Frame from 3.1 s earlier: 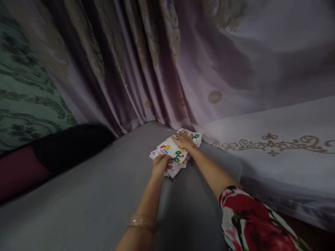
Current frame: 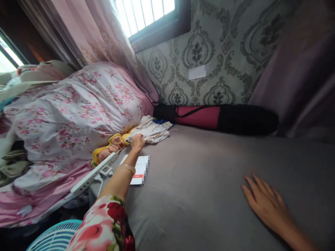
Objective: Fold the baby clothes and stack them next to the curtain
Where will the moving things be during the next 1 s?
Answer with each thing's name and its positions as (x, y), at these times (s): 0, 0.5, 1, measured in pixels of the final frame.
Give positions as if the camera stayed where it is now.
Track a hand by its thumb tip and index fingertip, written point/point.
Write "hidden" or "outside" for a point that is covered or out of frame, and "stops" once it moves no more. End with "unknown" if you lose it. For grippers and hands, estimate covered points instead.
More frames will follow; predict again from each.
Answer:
cream patterned baby garment: (148, 130) (148, 130) (160, 126)
left hand: (143, 139)/(144, 138) (142, 137)/(138, 137) (163, 111)/(160, 113)

